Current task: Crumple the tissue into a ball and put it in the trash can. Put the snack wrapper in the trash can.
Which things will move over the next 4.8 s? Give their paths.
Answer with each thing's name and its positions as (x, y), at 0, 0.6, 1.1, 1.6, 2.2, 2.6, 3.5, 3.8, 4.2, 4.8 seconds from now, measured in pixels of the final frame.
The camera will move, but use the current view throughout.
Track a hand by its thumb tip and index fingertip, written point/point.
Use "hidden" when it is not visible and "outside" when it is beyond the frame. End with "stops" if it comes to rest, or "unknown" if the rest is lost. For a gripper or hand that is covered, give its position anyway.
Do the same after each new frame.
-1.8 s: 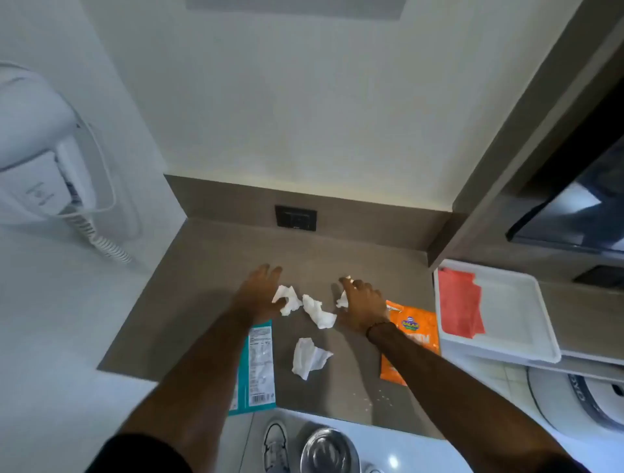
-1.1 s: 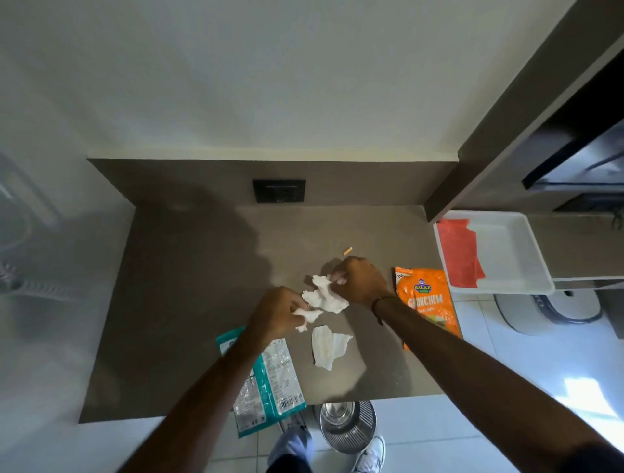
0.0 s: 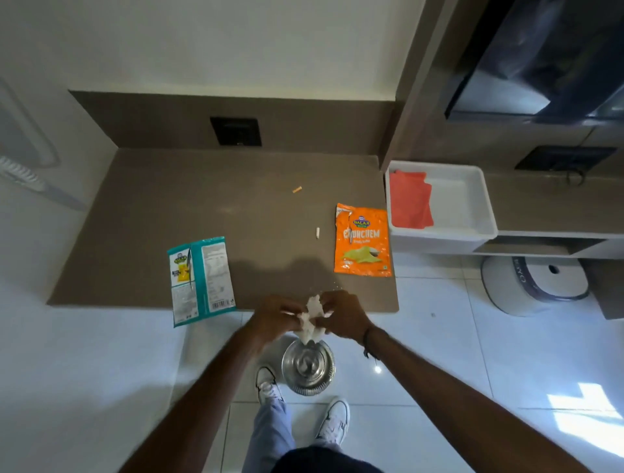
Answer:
white crumpled tissues: (311, 320) (312, 363) (305, 359) stops
teal snack wrapper: (201, 281) (201, 281) (201, 281) (202, 279) (230, 237) (320, 199) (387, 260) (388, 320) (329, 358) (308, 382)
orange snack wrapper: (363, 241) (363, 241) (363, 241) (363, 241) (363, 241) (363, 241) (354, 285) (353, 322) (333, 345) (307, 372)
left hand: (302, 328)/(306, 316) (300, 368)/(307, 360) (282, 362)/(286, 364) (181, 289)/(168, 287) (221, 233)/(234, 234) (314, 200)/(323, 203) (369, 264)/(376, 257) (362, 327)/(368, 317) (302, 364)/(308, 358) (291, 385)/(288, 366)
right hand: (314, 324)/(319, 315) (316, 365)/(313, 355) (311, 366)/(304, 366) (232, 284)/(234, 284) (220, 238)/(226, 245) (335, 206)/(343, 200) (406, 263)/(405, 258) (410, 335)/(403, 317) (340, 364)/(341, 357) (329, 379)/(328, 365)

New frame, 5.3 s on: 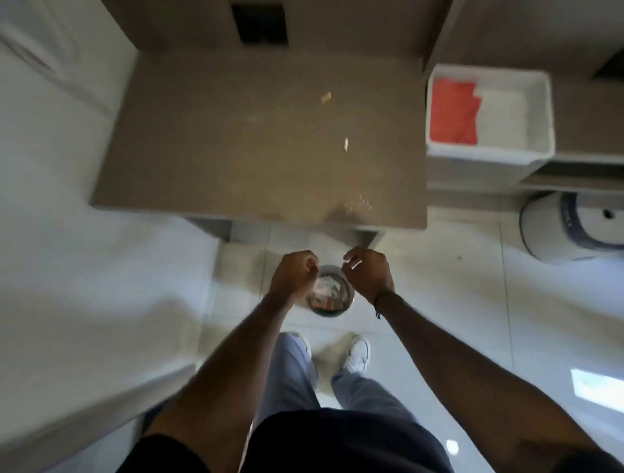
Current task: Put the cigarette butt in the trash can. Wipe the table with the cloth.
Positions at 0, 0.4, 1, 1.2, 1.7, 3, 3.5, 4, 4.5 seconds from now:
orange cigarette butt: (326, 97) (326, 97) (332, 104) (337, 133) (330, 236) hidden hidden hidden hidden
white cigarette butt: (345, 144) (345, 144) (344, 145) (348, 147) (337, 233) hidden hidden hidden hidden
red cloth: (454, 112) (454, 112) (454, 112) (454, 112) (454, 112) (454, 112) (456, 113) (469, 112) (405, 144)
left hand: (314, 263)/(316, 266) (297, 169)/(301, 173) (326, 104)/(328, 107) (327, 139)/(333, 141) (328, 242)/(332, 236) (420, 132)/(419, 131) (452, 118)/(441, 102) (462, 106)/(450, 110) (410, 130)/(402, 127)
right hand: (348, 265)/(344, 262) (338, 163)/(343, 158) (342, 147)/(344, 150) (345, 152)/(348, 154) (340, 236)/(340, 232) (448, 135)/(468, 122) (473, 125)/(476, 132) (479, 109)/(466, 103) (417, 148)/(417, 148)

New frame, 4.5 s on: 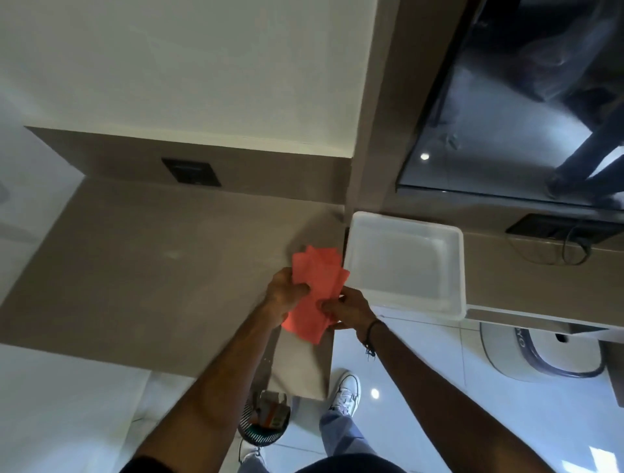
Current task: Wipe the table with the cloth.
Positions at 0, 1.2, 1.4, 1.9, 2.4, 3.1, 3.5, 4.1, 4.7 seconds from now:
red cloth: (315, 292) hidden hidden (319, 285) (319, 285) (288, 327) (229, 393) (269, 332) (276, 328)
round steel trash can: (264, 418) (264, 418) (261, 414) (228, 472) (214, 447) (220, 426) (200, 425) (189, 425) (185, 426)
left hand: (310, 290)/(309, 278) (247, 420)/(235, 421) (246, 424)/(237, 425) (205, 461)/(210, 449) (197, 450)/(190, 436) (205, 431)/(205, 427) (184, 438)/(185, 426) (169, 434)/(173, 429) (165, 437)/(164, 427)
right hand: (319, 306)/(325, 299) (277, 423)/(289, 424) (278, 425)/(282, 426) (264, 466)/(273, 460) (245, 355)/(266, 340) (260, 347)/(258, 325) (215, 388)/(216, 379) (230, 347)/(243, 331) (255, 339)/(256, 327)

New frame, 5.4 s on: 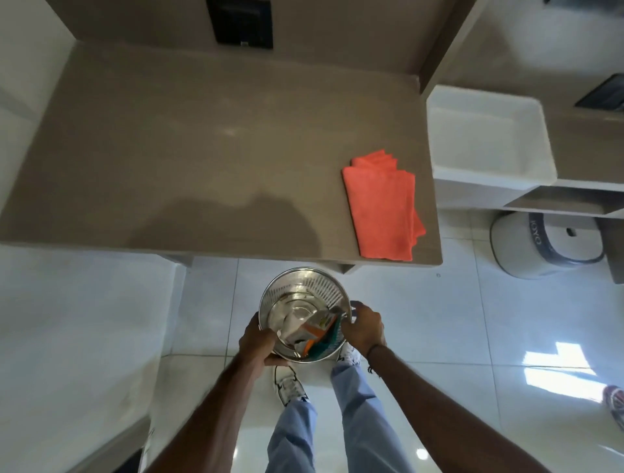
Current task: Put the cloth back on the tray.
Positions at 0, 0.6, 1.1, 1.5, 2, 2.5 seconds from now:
red cloth: (382, 207) (382, 207) (382, 207) (382, 207) (387, 201) (449, 139)
left hand: (281, 326)/(278, 317) (289, 316)/(283, 317) (290, 335)/(291, 330) (312, 268)/(320, 264) (394, 186)/(395, 170) (461, 117)/(462, 111)
right hand: (341, 318)/(346, 306) (326, 318)/(324, 315) (332, 321)/(327, 322) (364, 272)/(357, 280) (400, 187)/(409, 187) (473, 122)/(474, 114)

